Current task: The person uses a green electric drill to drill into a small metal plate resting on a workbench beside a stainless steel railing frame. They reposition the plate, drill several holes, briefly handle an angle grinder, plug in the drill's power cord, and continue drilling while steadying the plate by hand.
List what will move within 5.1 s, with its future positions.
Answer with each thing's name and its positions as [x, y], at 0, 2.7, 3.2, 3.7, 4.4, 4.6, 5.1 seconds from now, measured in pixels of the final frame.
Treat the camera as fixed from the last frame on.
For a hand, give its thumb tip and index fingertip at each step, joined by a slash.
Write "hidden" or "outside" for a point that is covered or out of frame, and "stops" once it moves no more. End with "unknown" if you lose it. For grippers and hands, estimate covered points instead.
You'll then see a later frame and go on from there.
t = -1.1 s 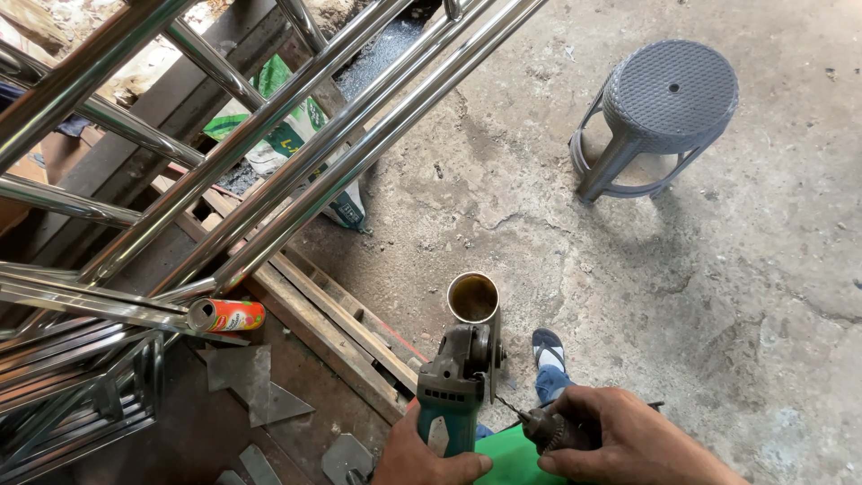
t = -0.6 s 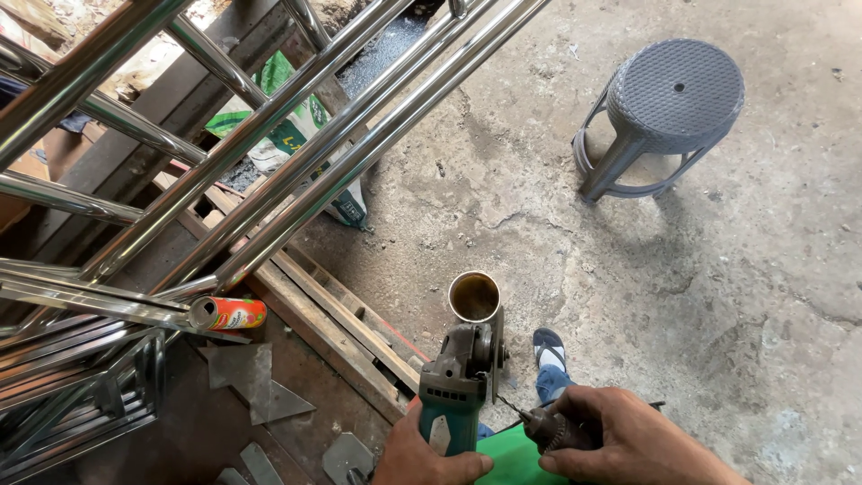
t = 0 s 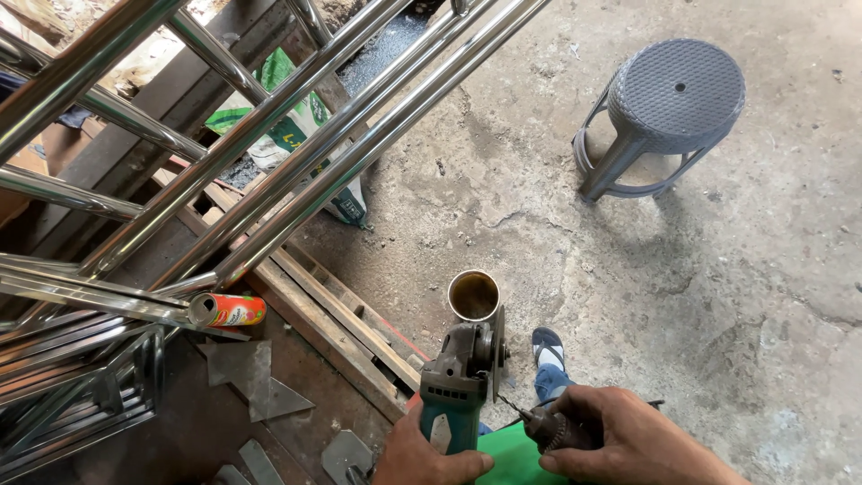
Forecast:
green electric drill: [572, 434] outside outside outside outside outside outside
teal angle grinder: [457, 387] hidden outside stops
right hand: [548, 461]/[549, 441] outside outside outside outside outside outside

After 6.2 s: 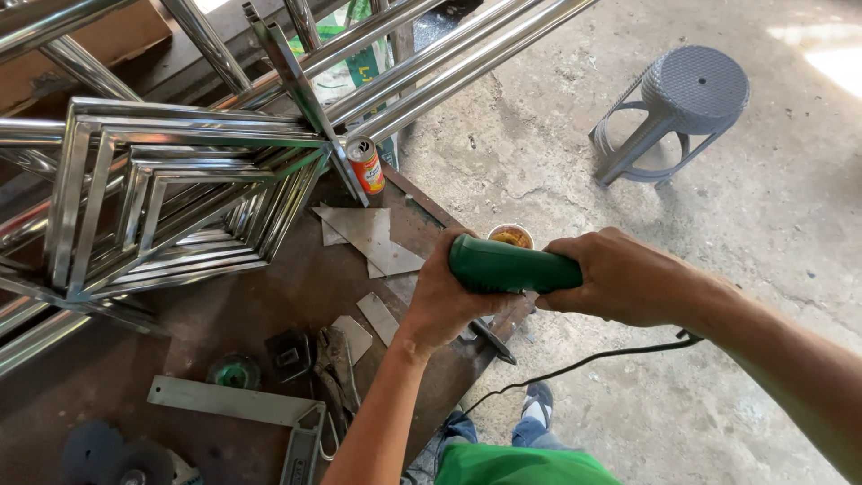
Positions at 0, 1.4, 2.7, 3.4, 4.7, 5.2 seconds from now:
green electric drill: [505, 267] [516, 259] [495, 230] stops
left hand: [519, 303]/[483, 243] [498, 211]/[503, 240] [459, 196]/[477, 226] [461, 199]/[478, 224] [469, 204]/[479, 229] [464, 205]/[478, 227]
right hand: [546, 298]/[546, 284] [538, 292]/[534, 273] [504, 278]/[499, 248] [504, 280]/[499, 252] [499, 285]/[496, 256] [496, 285]/[495, 258]

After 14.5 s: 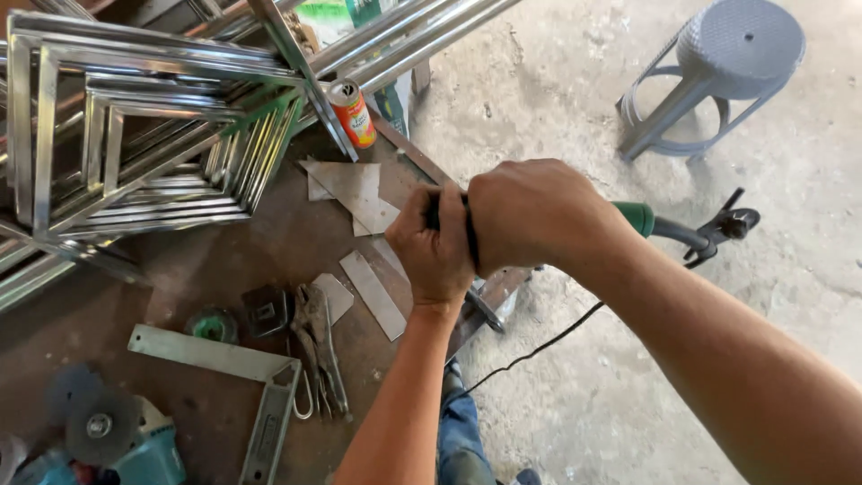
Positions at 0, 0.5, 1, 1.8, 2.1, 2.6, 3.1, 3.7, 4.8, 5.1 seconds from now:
right hand: [480, 265]/[490, 239] [480, 268]/[490, 241] [483, 265]/[486, 241] [485, 266]/[489, 239] [484, 262]/[492, 236] [510, 263]/[492, 226] [505, 258]/[499, 232] [518, 258]/[506, 233] stops

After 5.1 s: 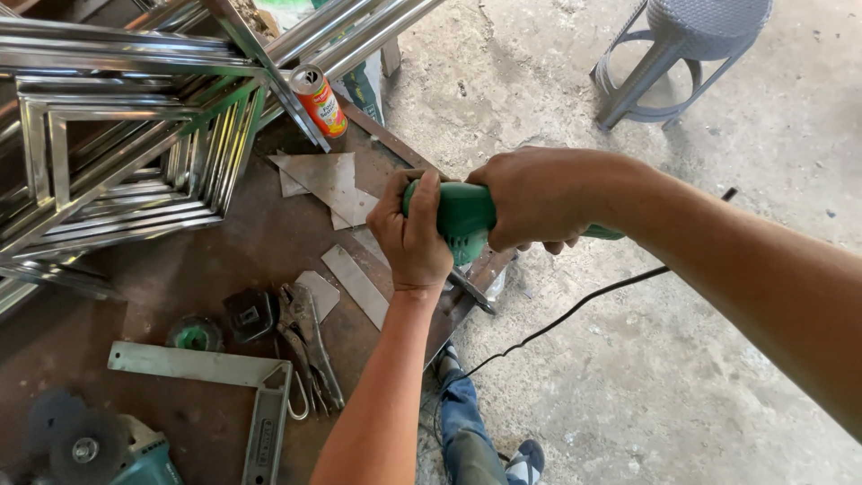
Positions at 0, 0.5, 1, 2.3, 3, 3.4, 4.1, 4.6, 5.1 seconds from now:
right hand: [512, 238]/[494, 215] [509, 238]/[496, 214] [504, 235]/[490, 214] [515, 248]/[506, 227] [510, 254]/[496, 225] [495, 248]/[489, 229] [491, 250]/[504, 245] stops

